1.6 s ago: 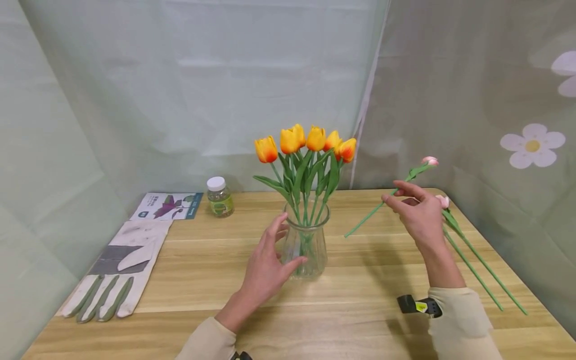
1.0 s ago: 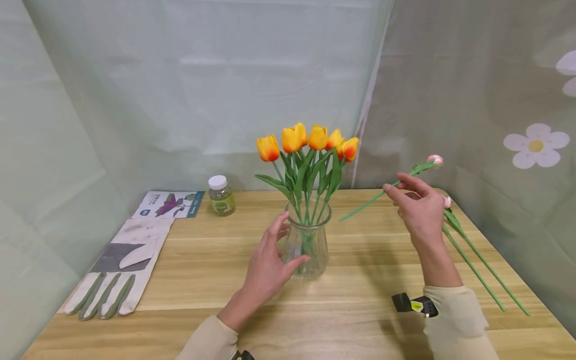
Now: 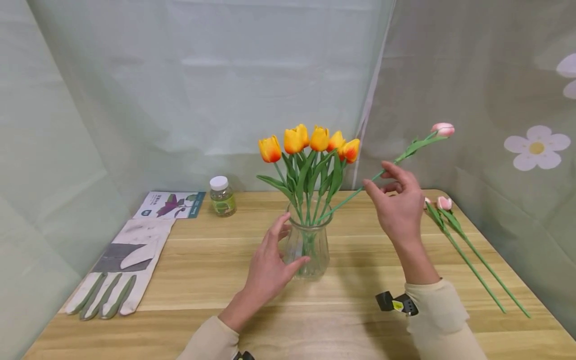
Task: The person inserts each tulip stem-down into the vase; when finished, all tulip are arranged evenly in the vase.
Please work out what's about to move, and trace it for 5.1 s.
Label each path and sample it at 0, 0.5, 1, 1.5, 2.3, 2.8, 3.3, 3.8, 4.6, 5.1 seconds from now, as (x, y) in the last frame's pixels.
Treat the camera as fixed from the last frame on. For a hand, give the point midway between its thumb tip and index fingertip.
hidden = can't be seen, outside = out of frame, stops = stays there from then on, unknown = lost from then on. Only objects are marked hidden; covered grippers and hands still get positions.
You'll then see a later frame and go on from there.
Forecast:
pink tulip: (378, 176) (367, 173) (346, 176) (331, 186) (325, 199) (328, 202) stops
right hand: (363, 172) (346, 177) (326, 190) (314, 202) (310, 209) (317, 214) (337, 219) (404, 217) (442, 238) (443, 244)

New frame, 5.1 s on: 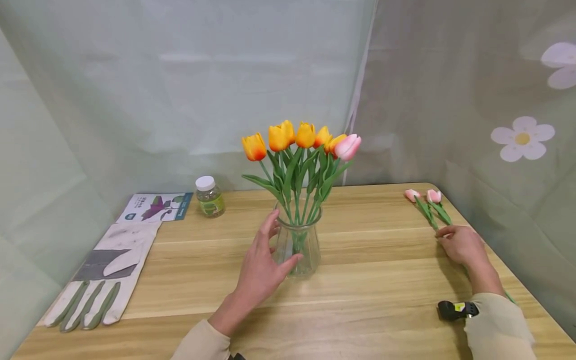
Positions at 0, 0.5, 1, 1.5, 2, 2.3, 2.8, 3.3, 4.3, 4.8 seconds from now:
pink tulip: (445, 241) (440, 242) (433, 239) (425, 233) (417, 225) (413, 220) (406, 216) (402, 204) (390, 191) (386, 188)
right hand: (433, 238) (427, 238) (421, 235) (412, 230) (404, 222) (402, 218) (395, 212) (391, 200) (378, 186) (375, 184)

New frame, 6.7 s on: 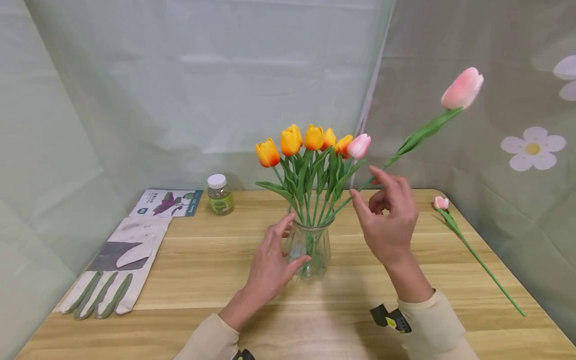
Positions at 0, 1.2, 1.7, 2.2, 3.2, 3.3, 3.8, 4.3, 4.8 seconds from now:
pink tulip: (382, 170) (328, 187) (326, 199) stops
right hand: (352, 181) (309, 207) (312, 208) (335, 209) (399, 213) (409, 216) (437, 230) (458, 238) (459, 245)

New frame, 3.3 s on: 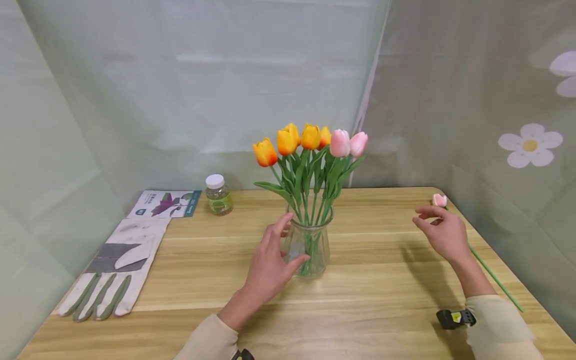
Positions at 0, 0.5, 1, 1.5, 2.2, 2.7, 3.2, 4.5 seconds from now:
pink tulip: (474, 253) (474, 253) (474, 253) (473, 252) (464, 249) (449, 245) (438, 234) (415, 222)
right hand: (407, 214) (435, 227) (457, 236) (457, 242) (449, 244) (436, 234) (426, 229) (402, 217)

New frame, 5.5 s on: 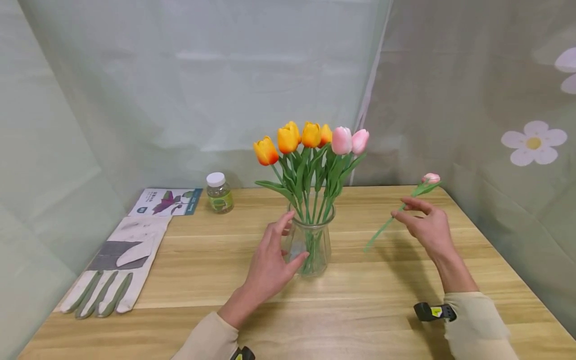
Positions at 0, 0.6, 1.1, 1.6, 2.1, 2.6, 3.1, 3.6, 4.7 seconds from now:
pink tulip: (402, 210) (395, 200) (390, 188) (385, 183) (389, 172) (377, 167) (342, 179) (329, 188) (318, 196)
right hand: (388, 205) (382, 196) (377, 185) (370, 179) (365, 176) (349, 179) (322, 193) (308, 203) (320, 206)

